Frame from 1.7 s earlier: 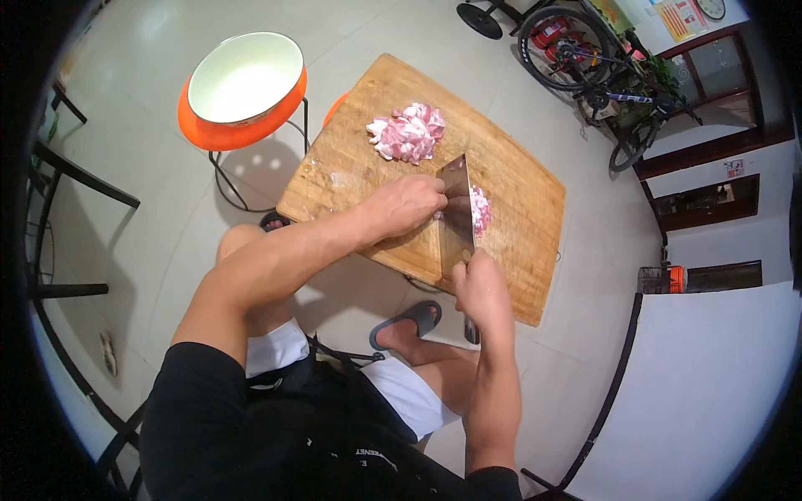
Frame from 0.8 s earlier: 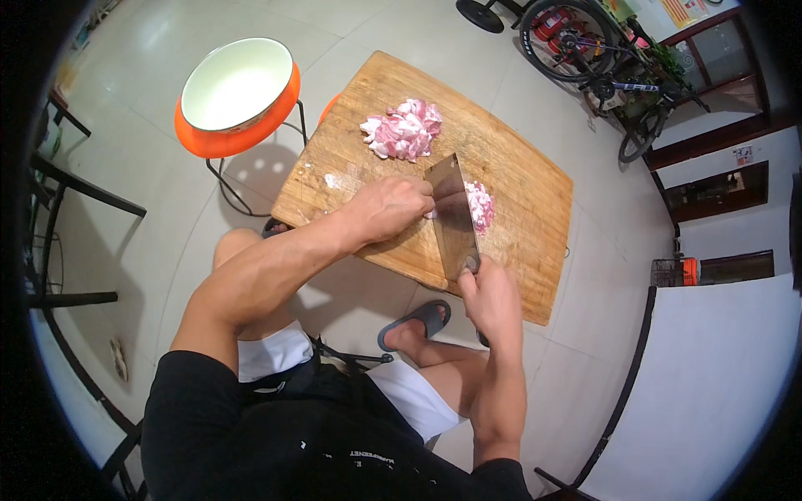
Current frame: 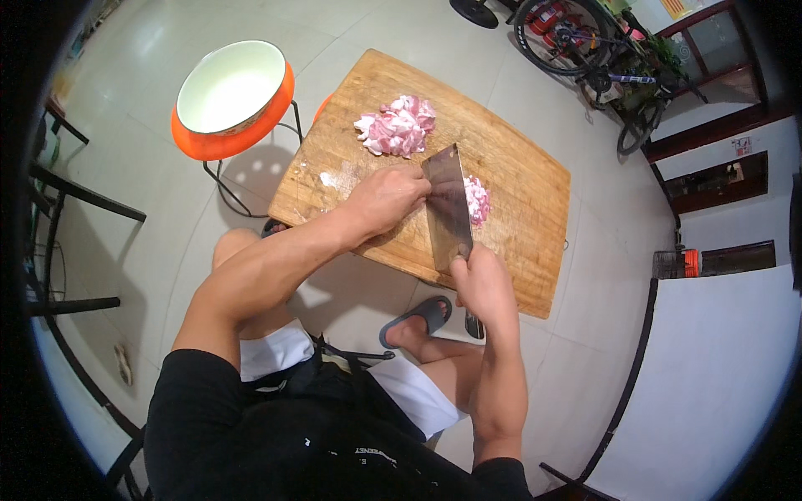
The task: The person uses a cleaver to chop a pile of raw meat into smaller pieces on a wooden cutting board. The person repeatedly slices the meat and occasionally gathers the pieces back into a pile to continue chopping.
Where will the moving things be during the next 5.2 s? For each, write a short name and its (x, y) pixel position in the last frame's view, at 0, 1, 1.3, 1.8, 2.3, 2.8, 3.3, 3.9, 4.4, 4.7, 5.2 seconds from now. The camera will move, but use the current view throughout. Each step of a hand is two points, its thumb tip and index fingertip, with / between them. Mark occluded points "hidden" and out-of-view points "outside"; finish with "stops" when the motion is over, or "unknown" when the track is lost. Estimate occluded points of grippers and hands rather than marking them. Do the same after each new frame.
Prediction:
steel cleaver: (449, 210) (449, 172) (463, 183) (443, 211) (445, 212) (444, 181) (447, 171) (487, 163) (472, 171) (484, 176) (489, 179)
left hand: (421, 203)/(417, 197) (424, 214)/(421, 209) (418, 210)/(414, 205) (417, 212)/(412, 210) (420, 209)/(415, 206) (424, 208)/(419, 205) (422, 213)/(418, 208) (432, 197)/(443, 175) (445, 160)/(466, 163) (441, 174)/(450, 170) (430, 199)/(456, 187)
right hand: (464, 257)/(467, 267) (456, 213)/(460, 227) (467, 227)/(464, 240) (453, 259)/(460, 269) (454, 256)/(460, 264) (453, 225)/(461, 232) (453, 215)/(455, 220) (494, 209)/(489, 209) (481, 216)/(474, 212) (488, 216)/(483, 214) (490, 223)/(485, 219)

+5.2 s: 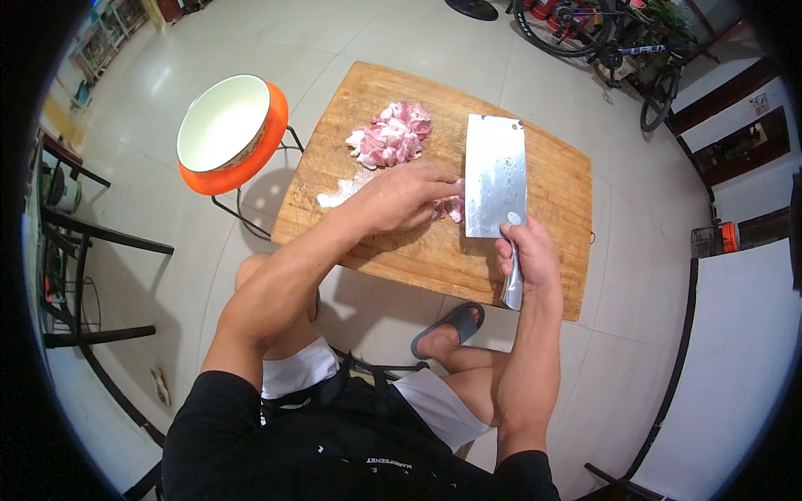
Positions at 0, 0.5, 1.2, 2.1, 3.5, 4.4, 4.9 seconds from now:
steel cleaver: (496, 178) (489, 183) (458, 199) (463, 198) (470, 187) (457, 206) (451, 184)
left hand: (436, 207)/(461, 191) (435, 199)/(428, 191) (430, 203)/(426, 197) (432, 215)/(427, 209) (438, 212)/(436, 202) stops
right hand: (503, 224)/(498, 221) (496, 230)/(492, 236) (474, 249)/(479, 255) (477, 240)/(475, 261) (486, 234)/(489, 239) (474, 255)/(481, 263) (464, 230)/(475, 240)

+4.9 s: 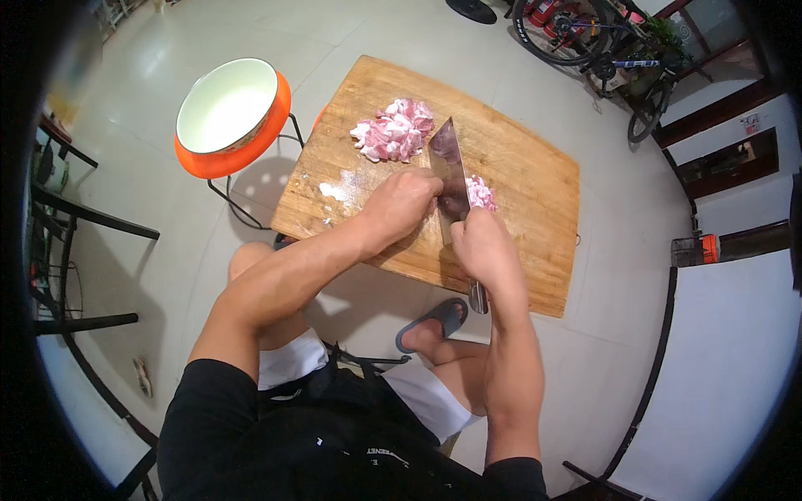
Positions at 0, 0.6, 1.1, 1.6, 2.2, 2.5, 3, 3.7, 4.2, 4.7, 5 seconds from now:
steel cleaver: (450, 182) (451, 172) (452, 167) (461, 164) (465, 180) (452, 196) (447, 191) (446, 176) (455, 169) (490, 165) (461, 187)
left hand: (430, 200)/(427, 198) (431, 194)/(431, 189) (435, 202)/(431, 198) (436, 211)/(432, 208) (428, 208)/(427, 202) (423, 210)/(421, 207) (424, 200)/(423, 197) (426, 201)/(424, 197) (429, 218)/(429, 216) (427, 200)/(423, 191) (428, 210)/(426, 203)
right hand: (460, 226)/(469, 237) (457, 220)/(463, 231) (455, 212)/(462, 224) (467, 207)/(466, 220) (481, 224)/(483, 227) (470, 240)/(474, 241) (460, 238)/(469, 242) (452, 229)/(463, 228) (463, 208)/(464, 220) (494, 207)/(488, 218) (475, 230)/(473, 229)

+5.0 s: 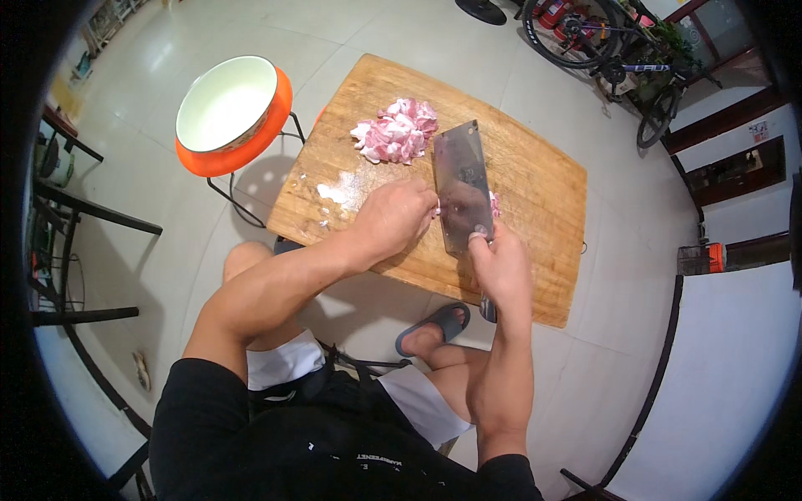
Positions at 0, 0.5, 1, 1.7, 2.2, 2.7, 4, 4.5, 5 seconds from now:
steel cleaver: (464, 190) (476, 196) (495, 193) (476, 203) (474, 200) (471, 203) (473, 202) (461, 211) (452, 217)
strip of raw meat: hidden hidden hidden hidden hidden (394, 106) (424, 214) (433, 222) (433, 228)
left hand: (429, 213)/(427, 206) (410, 190)/(407, 183) (403, 134)/(413, 109) (406, 118)/(404, 108) (406, 108)/(418, 86) (395, 104)/(395, 98) (423, 209)/(422, 195) (423, 222)/(422, 216) (427, 223)/(421, 219)
right hand: (477, 235)/(475, 234) (486, 235)/(479, 235) (501, 236)/(497, 240) (486, 240)/(480, 244) (485, 241)/(479, 244) (483, 243)/(477, 247) (485, 245)/(484, 250) (476, 261)/(477, 268) (457, 262)/(460, 277)

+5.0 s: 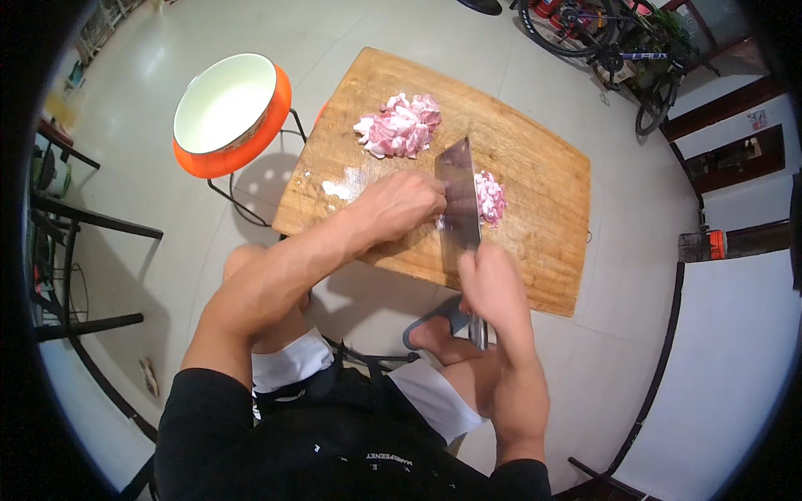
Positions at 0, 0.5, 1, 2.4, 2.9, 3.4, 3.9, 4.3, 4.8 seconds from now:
steel cleaver: (459, 209) (457, 211) (473, 164) (465, 169) (457, 201) (445, 170) (451, 171) (459, 181) (442, 220)
strip of raw meat: (440, 220) (442, 225) (440, 201) (434, 199) (427, 209) (429, 209) (428, 211) (422, 208) (421, 216)
left hand: (433, 215)/(427, 211) (434, 215)/(428, 210) (429, 220)/(425, 214) (427, 227)/(427, 220) (416, 211)/(417, 200) (419, 218)/(415, 210) (420, 215)/(424, 205) (408, 211)/(416, 204) (414, 215)/(412, 212)
right hand: (465, 254)/(469, 268) (463, 255)/(470, 267) (483, 205)/(475, 216) (474, 212)/(473, 229) (469, 243)/(469, 259) (450, 222)/(460, 240) (461, 217)/(463, 234) (470, 227)/(472, 239) (459, 270)/(468, 283)

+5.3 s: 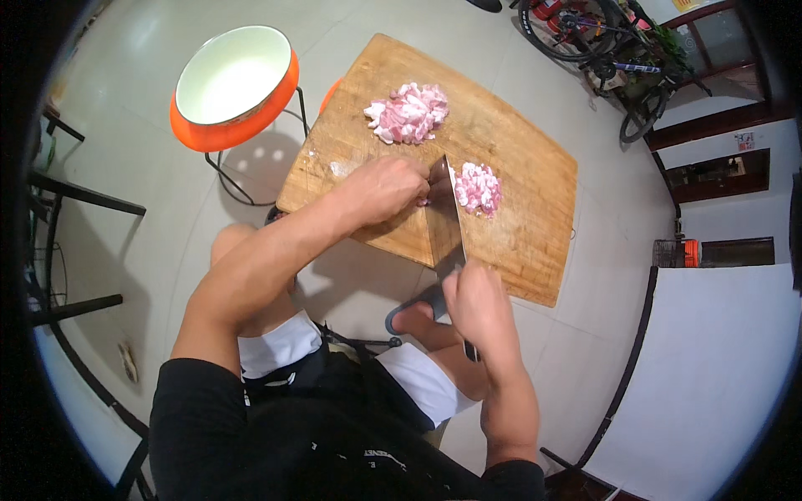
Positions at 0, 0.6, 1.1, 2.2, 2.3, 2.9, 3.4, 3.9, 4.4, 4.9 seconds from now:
steel cleaver: (445, 220) (482, 168) (490, 189) (513, 179) (503, 173) (481, 177) (481, 178) (474, 183) (473, 191) (469, 198)
small pile of diced raw meat: (477, 188) hidden hidden (517, 191) stops
strip of raw meat: (422, 200) (438, 192) (447, 191) (452, 174) (450, 173) (444, 174) (447, 178) (450, 178) (450, 185) (451, 188)
left hand: (414, 201)/(411, 197) (429, 198)/(434, 183) (433, 200)/(434, 185) (446, 192)/(440, 174) (444, 192)/(442, 172) (438, 175)/(446, 159) (440, 186)/(445, 170) (443, 189)/(442, 179) (442, 191)/(441, 184) (444, 192)/(440, 187)
right hand: (454, 270)/(462, 283) (493, 208)/(488, 215) (504, 230)/(499, 234) (524, 220)/(519, 224) (518, 220)/(517, 220) (501, 220)/(503, 224) (496, 227)/(498, 228) (489, 231)/(493, 236) (487, 235)/(493, 239) (476, 240)/(483, 248)

